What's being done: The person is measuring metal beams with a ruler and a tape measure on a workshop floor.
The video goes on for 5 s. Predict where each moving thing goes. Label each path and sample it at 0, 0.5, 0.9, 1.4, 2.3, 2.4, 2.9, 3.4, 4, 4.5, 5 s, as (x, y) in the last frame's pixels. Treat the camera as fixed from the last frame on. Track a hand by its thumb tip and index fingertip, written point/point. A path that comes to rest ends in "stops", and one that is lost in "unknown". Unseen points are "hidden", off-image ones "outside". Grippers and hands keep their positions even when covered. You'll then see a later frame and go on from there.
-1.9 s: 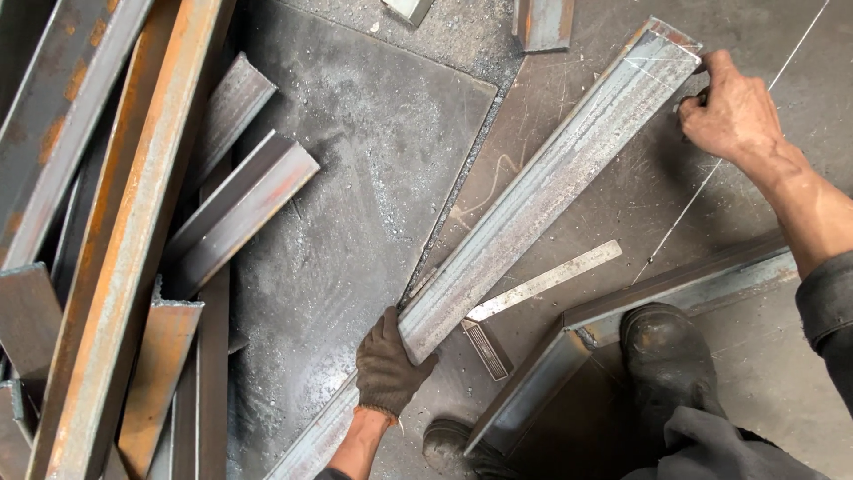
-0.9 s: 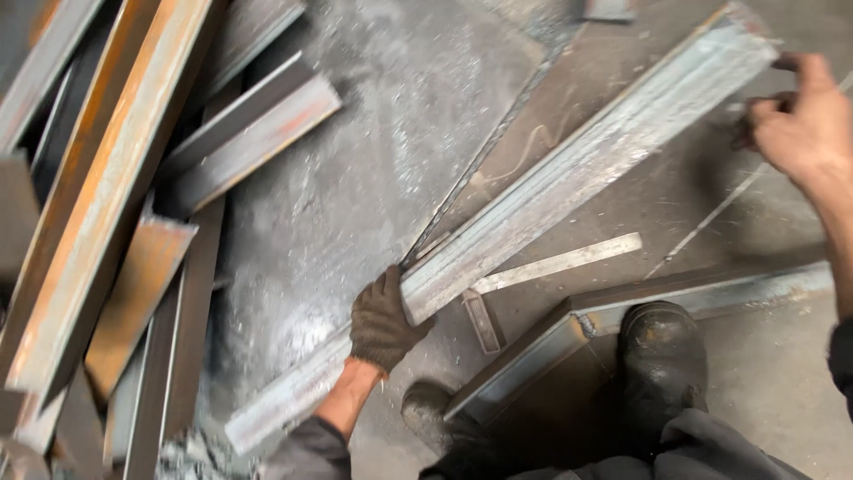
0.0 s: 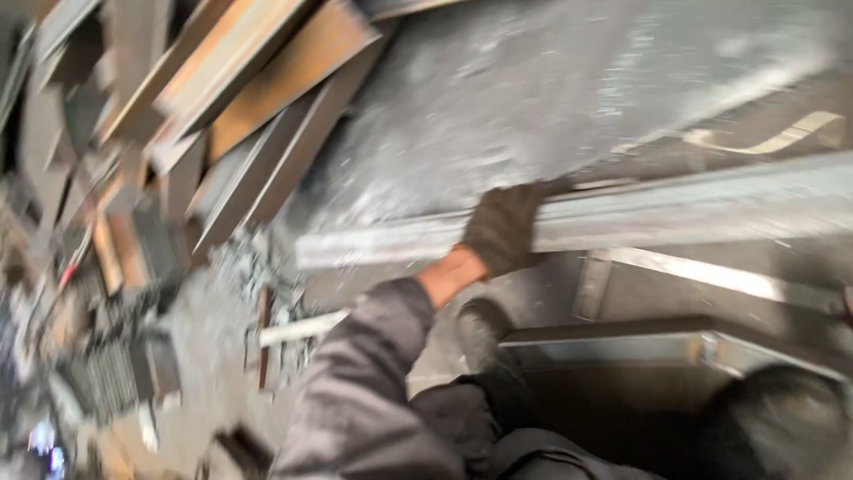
long rusty angle iron: (240, 47) (226, 45) (215, 44) outside (235, 73) (233, 80) (323, 83) (329, 92) (342, 84) (389, 57) (427, 75)
left hand: (550, 259)/(543, 185) (454, 227)/(420, 174) (206, 117)/(124, 104) (210, 131)/(189, 149) unknown

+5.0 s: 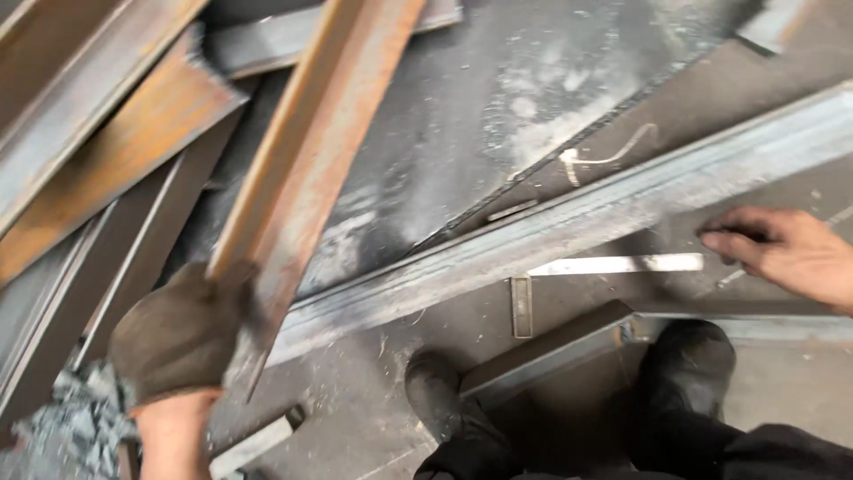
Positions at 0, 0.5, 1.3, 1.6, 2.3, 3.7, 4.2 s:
long rusty angle iron: (327, 133) (326, 114) (335, 128) (330, 121) (357, 159) (430, 261) (381, 298)
left hand: (249, 263)/(216, 284) (255, 272)/(230, 296) (276, 323)/(247, 316) (275, 322)/(260, 326) (332, 327)/(263, 283) (365, 477)/(337, 426) (363, 444)/(323, 421)
right hand: (708, 240)/(710, 236) (673, 241)/(681, 241) (504, 257)/(513, 243) (427, 198)/(441, 193) (374, 140)/(380, 156) unknown

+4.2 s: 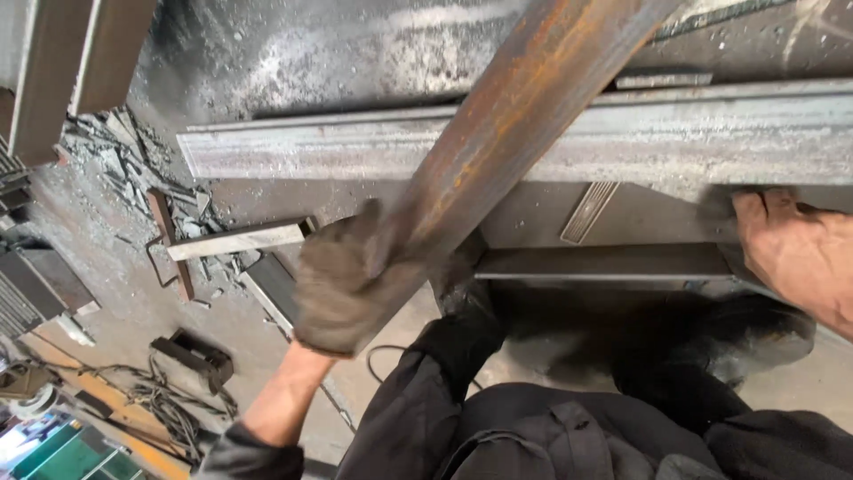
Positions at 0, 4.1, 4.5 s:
long rusty angle iron: (533, 100) (830, 65) (828, 152)
right hand: (752, 229)/(775, 215) outside (825, 150)/(764, 175)

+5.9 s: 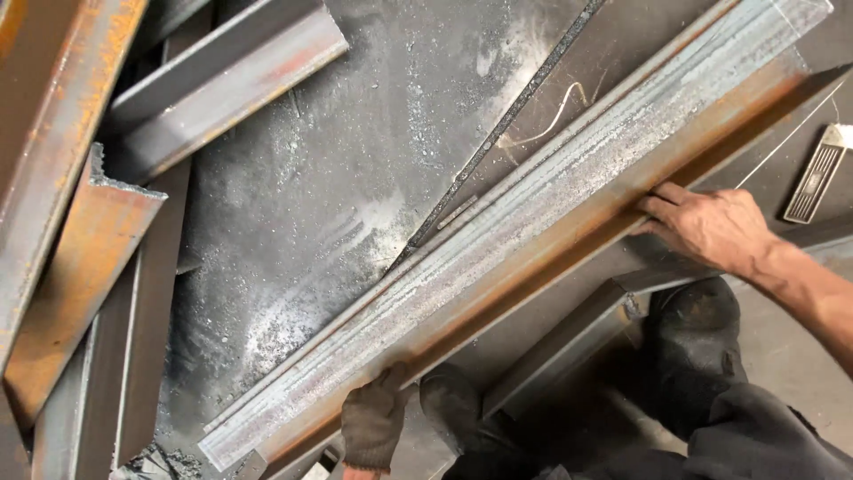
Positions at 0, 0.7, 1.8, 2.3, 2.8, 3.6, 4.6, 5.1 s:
long rusty angle iron: (553, 253) (552, 252) (430, 324) (422, 333) (457, 286) (514, 234) (565, 177) (565, 177)
steel try square ruler: (837, 139) (837, 139) (837, 139) (837, 139) (837, 139) (837, 139) outside outside
left hand: (410, 382)/(401, 354) (396, 375)/(328, 339) (351, 346)/(348, 307) (356, 337)/(349, 302) (377, 363)/(342, 294) (431, 341)/(387, 258) (525, 212)/(494, 174) (630, 133)/(619, 128)
right hand: (645, 225)/(646, 195) (631, 210)/(639, 176) unknown

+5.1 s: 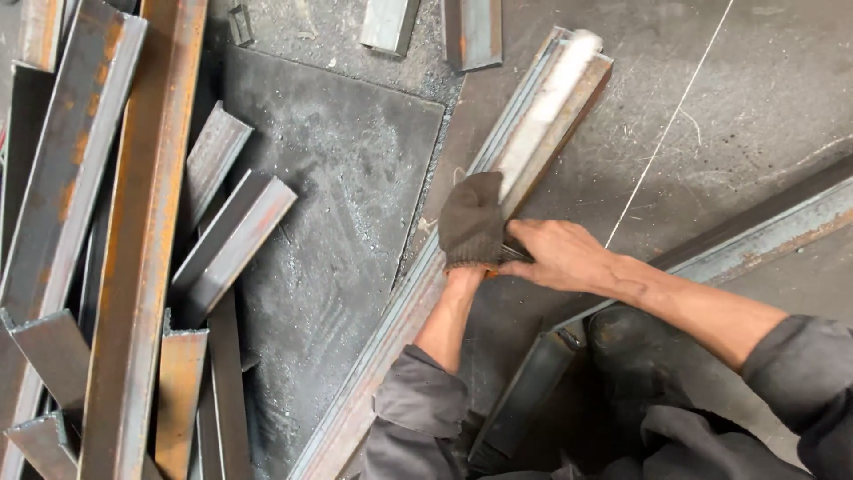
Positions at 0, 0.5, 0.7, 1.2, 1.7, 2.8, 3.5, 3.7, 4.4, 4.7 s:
steel try square ruler: (536, 120) (518, 103) (519, 99) (522, 88) (540, 71) (525, 60) (495, 62) (494, 66) (501, 70) (502, 69)
small white chalk stick: hidden hidden hidden hidden (656, 57) (634, 75) (566, 56) stops
left hand: (502, 178)/(500, 171) (480, 172)/(474, 178) (480, 173)/(474, 179) (480, 170)/(474, 177) (474, 171)/(468, 178) (472, 163)/(469, 169) (471, 153)/(470, 165) (470, 155)/(469, 167) stops
right hand: (508, 267)/(512, 236) (607, 51)/(605, 27) (600, 59)/(591, 44) (597, 54)/(584, 44) (645, 44)/(642, 19) (641, 84)/(634, 70) (571, 63)/(563, 44) (569, 62)/(563, 45) (566, 66)/(558, 50) (568, 65)/(558, 50)

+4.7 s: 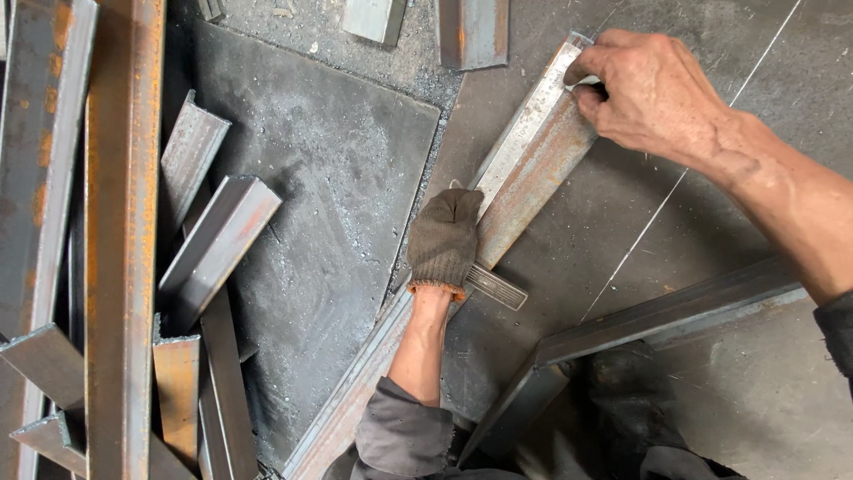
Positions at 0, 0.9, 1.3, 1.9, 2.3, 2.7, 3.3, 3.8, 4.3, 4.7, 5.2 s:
steel try square ruler: (518, 136) (518, 136) (517, 134) (520, 132) (515, 133) (515, 134) (515, 136) (525, 135) (597, 208) (595, 212) (502, 153)
small white chalk stick: (581, 84) (582, 86) (581, 83) (599, 59) (578, 73) (579, 75) (573, 79) (680, 86) (658, 178) (708, 206) hidden
left hand: (476, 193)/(472, 201) (476, 194)/(472, 203) (477, 195)/(473, 204) (476, 193)/(474, 201) (477, 193)/(472, 203) (476, 194)/(471, 200) (478, 190)/(475, 200) (485, 190)/(479, 196) (568, 201)/(563, 203) (528, 209)/(482, 163) (426, 222)/(432, 228)
right hand: (591, 92)/(579, 72) (591, 94)/(584, 69) (590, 93)/(583, 68) (603, 88)/(598, 63) (593, 84)/(581, 56) (588, 86)/(577, 55) (579, 84)/(576, 60) (663, 94)/(673, 86) (642, 225)/(658, 196) (688, 222)/(712, 217) (683, 50)/(682, 54)

